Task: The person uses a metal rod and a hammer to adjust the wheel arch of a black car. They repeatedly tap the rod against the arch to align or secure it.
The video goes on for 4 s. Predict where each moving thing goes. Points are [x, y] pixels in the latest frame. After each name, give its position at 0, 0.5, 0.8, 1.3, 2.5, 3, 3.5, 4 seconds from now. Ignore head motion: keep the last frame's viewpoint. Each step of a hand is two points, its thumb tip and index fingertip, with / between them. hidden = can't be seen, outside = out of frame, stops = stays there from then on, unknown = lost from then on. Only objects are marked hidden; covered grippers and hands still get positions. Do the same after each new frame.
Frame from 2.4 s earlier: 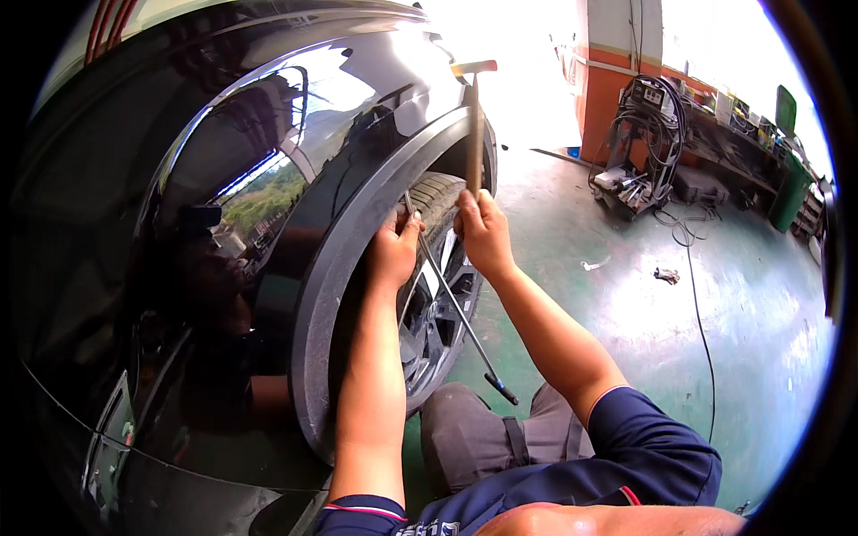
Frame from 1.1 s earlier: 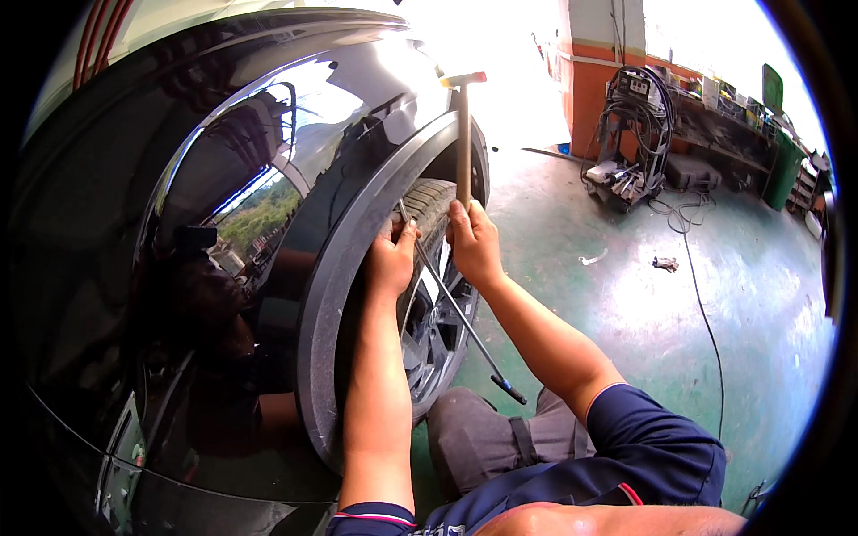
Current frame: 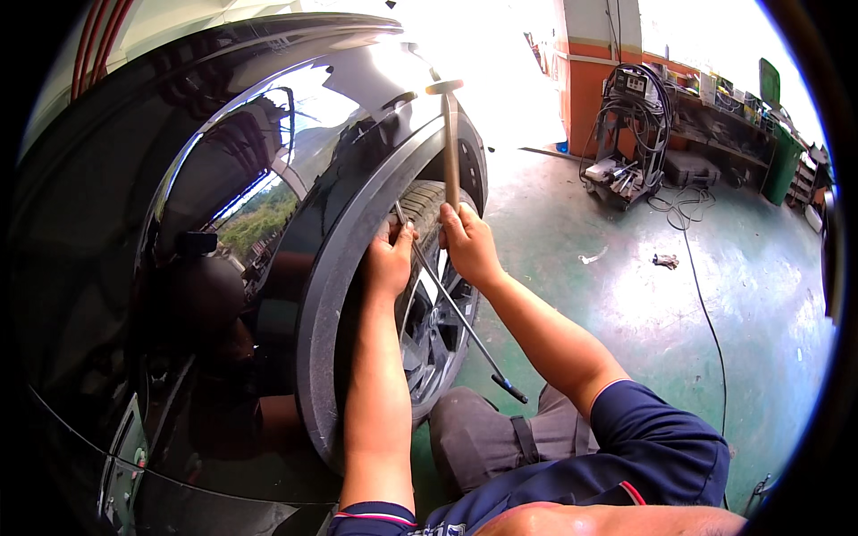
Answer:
wooden-handled hammer: [450, 150] [461, 146] [453, 147] [458, 140] [459, 135] [457, 133] [454, 136] [462, 126]

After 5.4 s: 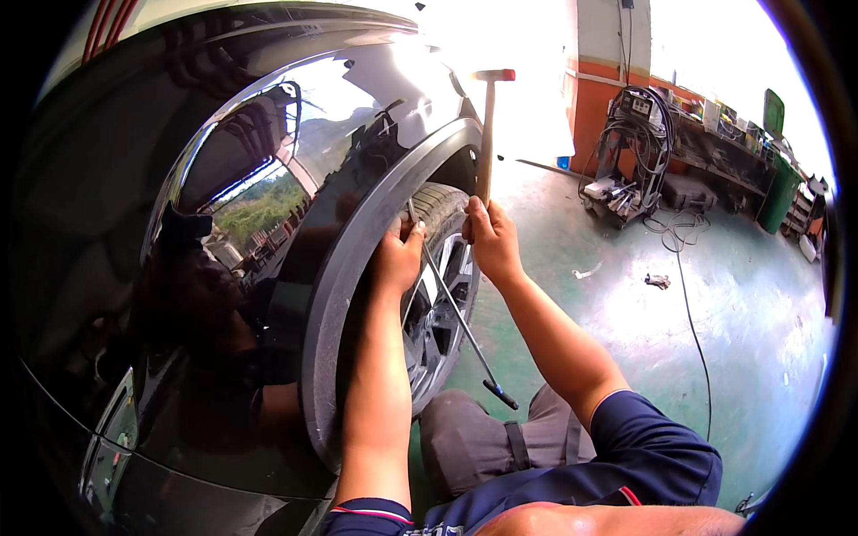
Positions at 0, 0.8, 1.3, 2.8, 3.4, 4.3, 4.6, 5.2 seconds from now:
wooden-handled hammer: [487, 142] [482, 145] [474, 149] [464, 148] [469, 142] [490, 140] [468, 140] [489, 139]
right hand: [470, 202]/[469, 220] [468, 203]/[466, 219] [464, 202]/[462, 220] [463, 207]/[462, 223] [467, 201]/[468, 220] [479, 192]/[461, 194] [470, 189]/[458, 194] [468, 189]/[468, 204]

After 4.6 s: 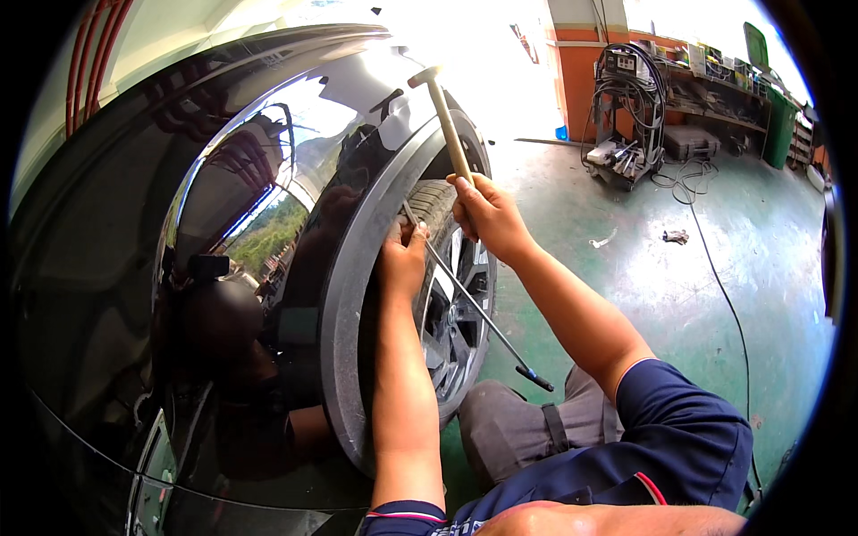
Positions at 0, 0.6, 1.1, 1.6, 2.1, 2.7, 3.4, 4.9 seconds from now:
wooden-handled hammer: [450, 134] [471, 129] [483, 128] [494, 118] [488, 118] [457, 136] [454, 135] [462, 129]

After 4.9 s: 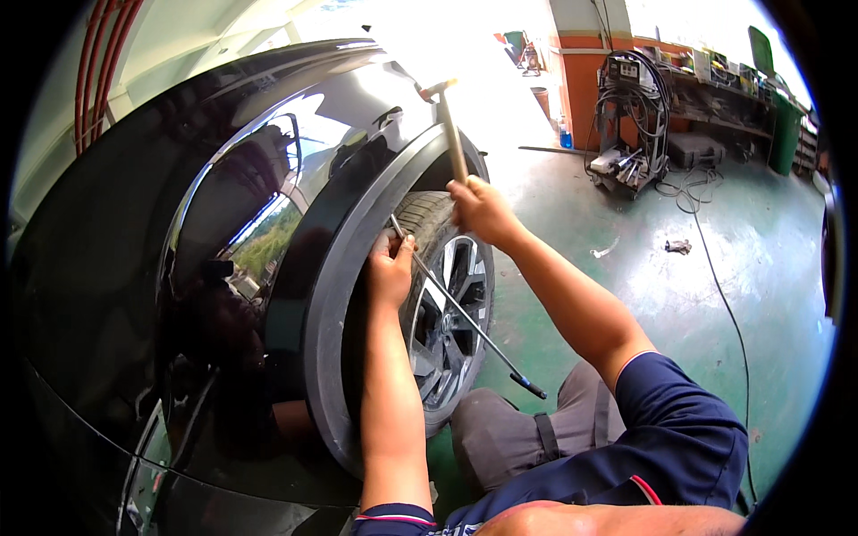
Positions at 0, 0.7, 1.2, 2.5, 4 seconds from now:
wooden-handled hammer: [453, 142] [465, 138] [452, 146] [510, 228] [615, 375]
left hand: [410, 238]/[409, 237] [416, 236]/[415, 238] [417, 236]/[416, 237] [400, 239]/[402, 236] [390, 228]/[397, 239]
right hand: [451, 186]/[455, 202] [454, 189]/[457, 203] [449, 195]/[454, 211] [515, 270]/[517, 269] [529, 348]/[535, 358]

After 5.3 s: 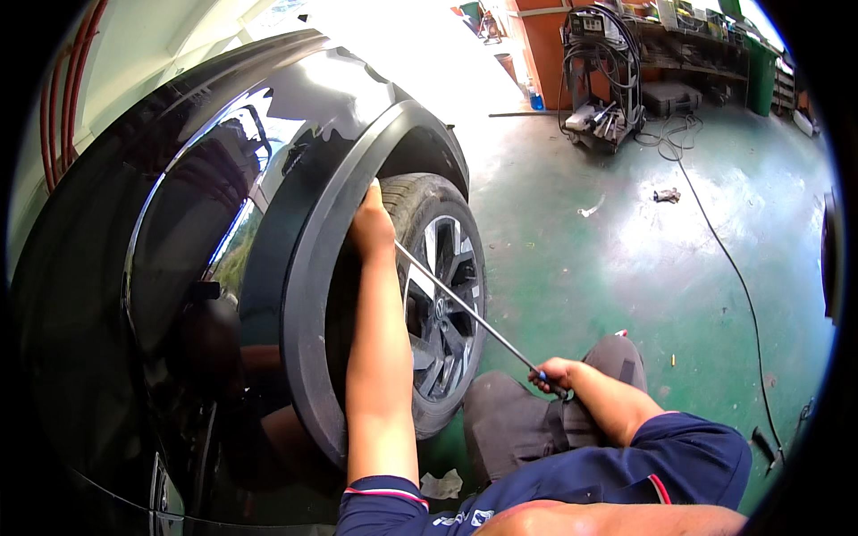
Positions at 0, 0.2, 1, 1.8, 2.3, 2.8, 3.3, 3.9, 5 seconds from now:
metal rod with black and blue T-handle: [453, 296] [449, 297] [438, 302] stops
left hand: [372, 180]/[364, 170] [374, 180]/[373, 176] [367, 186]/[376, 194] stops
right hand: [528, 372]/[529, 379] [524, 375]/[525, 384] [520, 383]/[520, 390] [520, 387]/[519, 393] [520, 394]/[526, 397] [512, 397]/[518, 402] [528, 386]/[524, 392] [523, 390]/[524, 395] [516, 393]/[519, 398]

